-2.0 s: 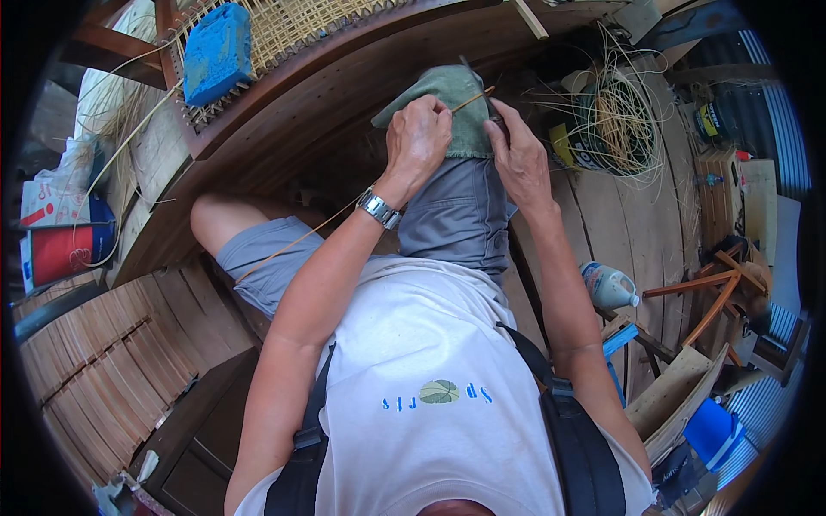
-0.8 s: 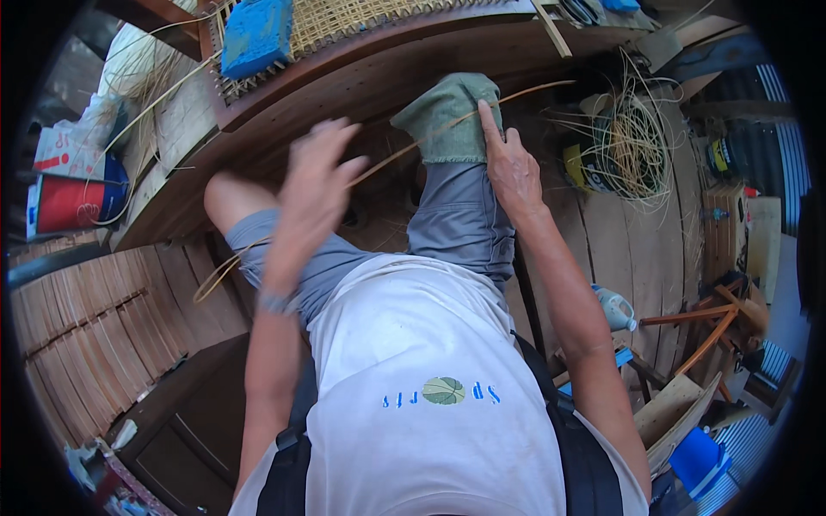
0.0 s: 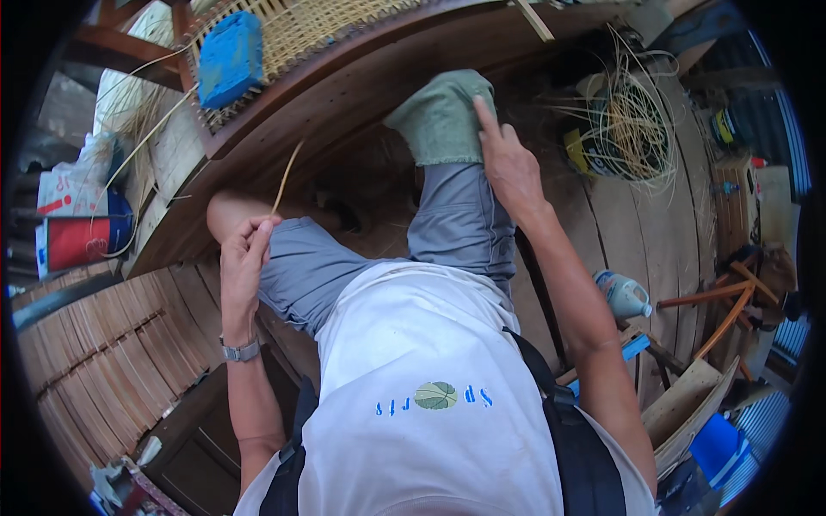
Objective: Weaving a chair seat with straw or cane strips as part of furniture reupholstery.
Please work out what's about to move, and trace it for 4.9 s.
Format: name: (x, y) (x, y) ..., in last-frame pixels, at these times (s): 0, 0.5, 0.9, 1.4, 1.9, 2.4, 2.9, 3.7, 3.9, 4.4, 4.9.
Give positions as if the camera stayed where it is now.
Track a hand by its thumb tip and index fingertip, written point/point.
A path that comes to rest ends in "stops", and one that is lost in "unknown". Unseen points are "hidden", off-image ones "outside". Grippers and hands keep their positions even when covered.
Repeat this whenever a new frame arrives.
long thin cane strip: (272, 214) (427, 211) (386, 235) (357, 250) (333, 264) (372, 237) (423, 220) (479, 111) (457, 134) (460, 135) (356, 220)
knife with dark wrapped handle: hidden (476, 196) (521, 178) (545, 180) (582, 167) (534, 160) (544, 180) (498, 111) (500, 112) (506, 118) (512, 124)
left hand: (279, 220)/(292, 224) (429, 212)/(434, 221) (371, 240)/(374, 242) (305, 277)/(311, 282) (238, 318)/(248, 321) (227, 301)/(221, 286) (413, 232)/(412, 230) (471, 122)/(468, 135) (451, 141)/(448, 153) (453, 141)/(449, 153) (349, 225)/(356, 237)
right hand: (493, 141)/(480, 102) (437, 203)/(436, 199) (484, 172)/(480, 167) (505, 169)/(503, 163) (547, 150)/(546, 141) (498, 156)/(499, 146) (498, 174)/(497, 167) (508, 143)/(506, 110) (507, 145)/(507, 111) (498, 149)/(485, 109) (505, 145)/(504, 118)

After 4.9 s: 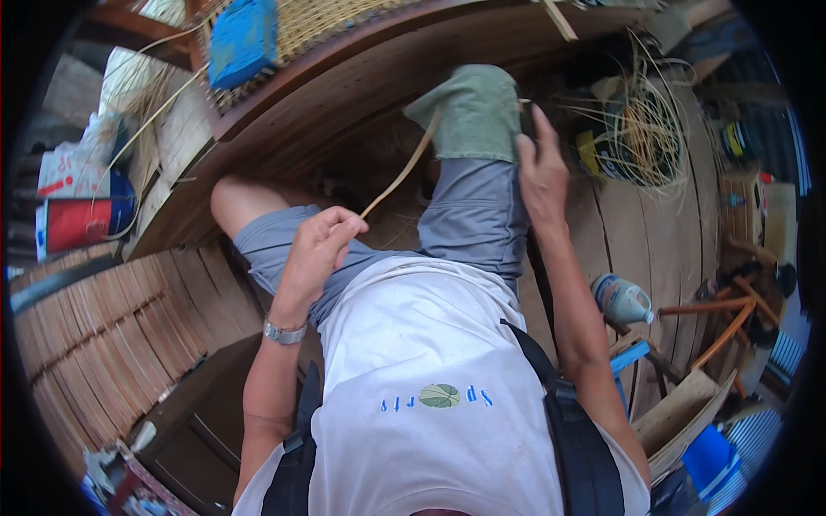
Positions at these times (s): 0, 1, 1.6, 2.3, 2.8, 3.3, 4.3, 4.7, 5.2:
long thin cane strip: (365, 213) (407, 247) (451, 194) (442, 204) (443, 200) (439, 202) (351, 173) (281, 143) (284, 150)
knife with dark wrapped handle: (527, 123) (554, 184) (563, 191) (526, 183) (465, 199) (535, 149) (487, 128) outside hidden
left hand: (358, 218)/(364, 230) (405, 214)/(432, 226) (436, 212)/(447, 205) (435, 209)/(441, 211) (436, 206)/(441, 205) (430, 212)/(432, 220) (341, 193)/(351, 190) (269, 162)/(281, 152) (270, 168)/(285, 166)
right hand: (518, 143)/(519, 116) (496, 178)/(490, 169) (531, 180)/(515, 173) (487, 178)/(467, 166) (472, 197)/(443, 180) (530, 168)/(513, 155) (459, 140)/(465, 128) (568, 8)/(578, 1) outside

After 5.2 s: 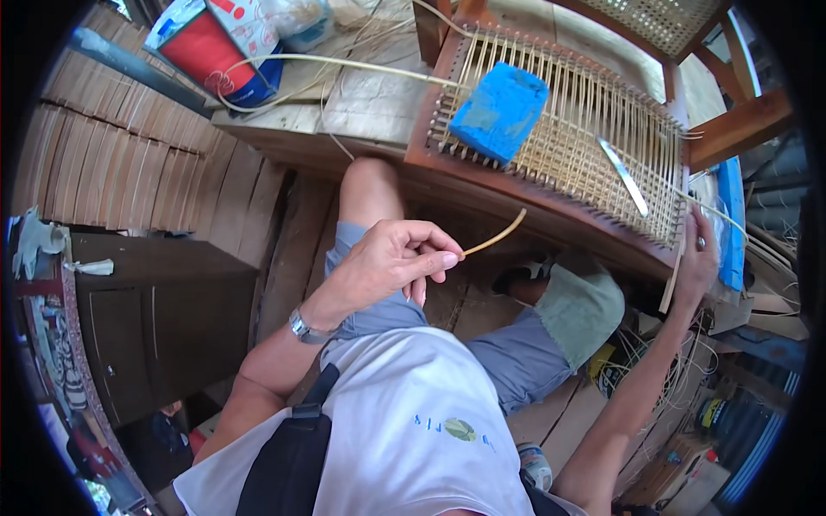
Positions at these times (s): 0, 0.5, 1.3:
long thin cane strip: (471, 252) (417, 287) (404, 267)
left hand: (454, 257)/(458, 258) (321, 287)/(324, 291) (261, 253)/(263, 254)
right hand: (683, 227)/(692, 214) (589, 287)/(591, 291) (653, 308)/(653, 307)

